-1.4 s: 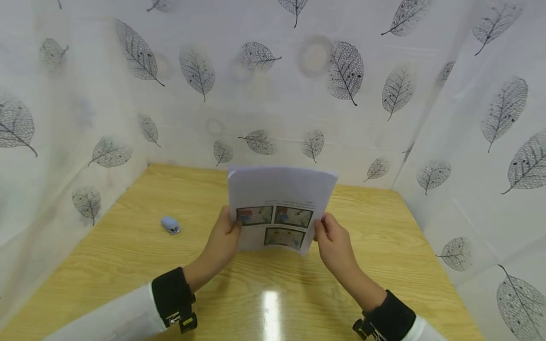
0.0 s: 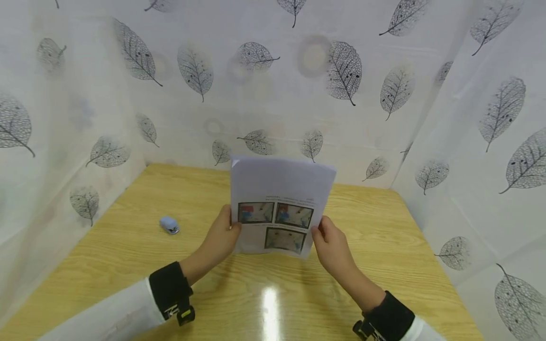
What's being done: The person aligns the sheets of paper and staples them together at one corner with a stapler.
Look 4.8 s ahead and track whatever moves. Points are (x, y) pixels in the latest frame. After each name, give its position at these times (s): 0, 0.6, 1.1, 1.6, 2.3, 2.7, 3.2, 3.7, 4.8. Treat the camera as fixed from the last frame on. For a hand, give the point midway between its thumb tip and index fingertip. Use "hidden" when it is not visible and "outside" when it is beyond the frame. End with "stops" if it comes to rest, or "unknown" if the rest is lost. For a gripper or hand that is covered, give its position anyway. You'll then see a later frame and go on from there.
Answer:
stack of printed paper sheets: (277, 208) (279, 210) (278, 209) (276, 242) (273, 261) stops
small light blue stapler: (169, 224) (169, 224) (169, 224) (169, 224) (169, 224) (169, 224) (169, 224) hidden (215, 219)
left hand: (241, 213) (241, 213) (240, 217) (245, 244) (238, 263) (237, 261) (228, 246) (181, 225) (214, 221)
right hand: (312, 223) (314, 223) (315, 221) (312, 244) (311, 256) stops

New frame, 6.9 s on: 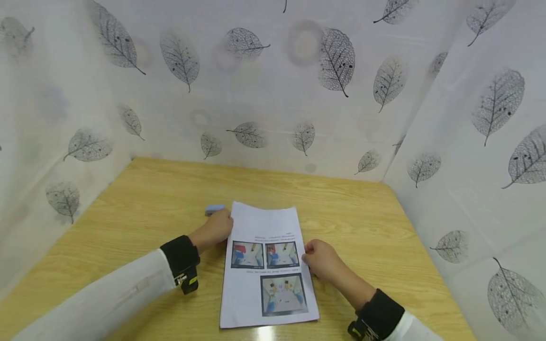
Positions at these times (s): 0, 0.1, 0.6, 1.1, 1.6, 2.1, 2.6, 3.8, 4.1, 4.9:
small light blue stapler: (215, 209) (215, 209) (215, 209) (215, 209) (215, 209) (217, 210) (223, 213) (225, 216) (225, 212) (228, 212)
left hand: (231, 221) (230, 223) (231, 222) (231, 221) (226, 225) (213, 206) (220, 210) (223, 213) (223, 209) (229, 213)
right hand: (304, 254) (304, 245) (260, 193) (246, 203) (244, 207) stops

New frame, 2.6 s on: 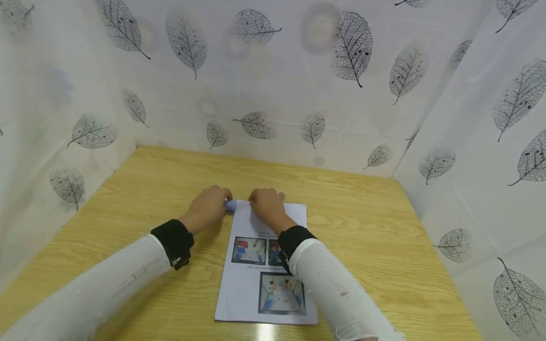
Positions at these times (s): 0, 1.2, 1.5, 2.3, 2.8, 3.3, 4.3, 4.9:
left hand: (226, 203) (229, 206) (229, 202) (235, 206) stops

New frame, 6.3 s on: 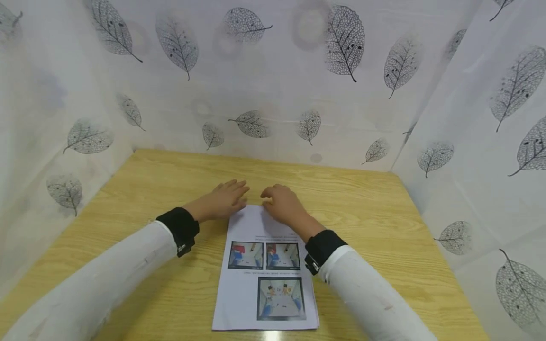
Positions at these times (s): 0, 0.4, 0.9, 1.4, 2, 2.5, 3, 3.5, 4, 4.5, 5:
small light blue stapler: hidden (236, 204) hidden hidden hidden hidden hidden hidden hidden (222, 234) (215, 226)
left hand: (246, 196) (239, 206) (250, 201) (260, 195) (263, 202) (264, 203) (264, 203) (259, 194) (246, 197) (245, 221) (223, 222)
right hand: (263, 201) (297, 229) (300, 247) stops

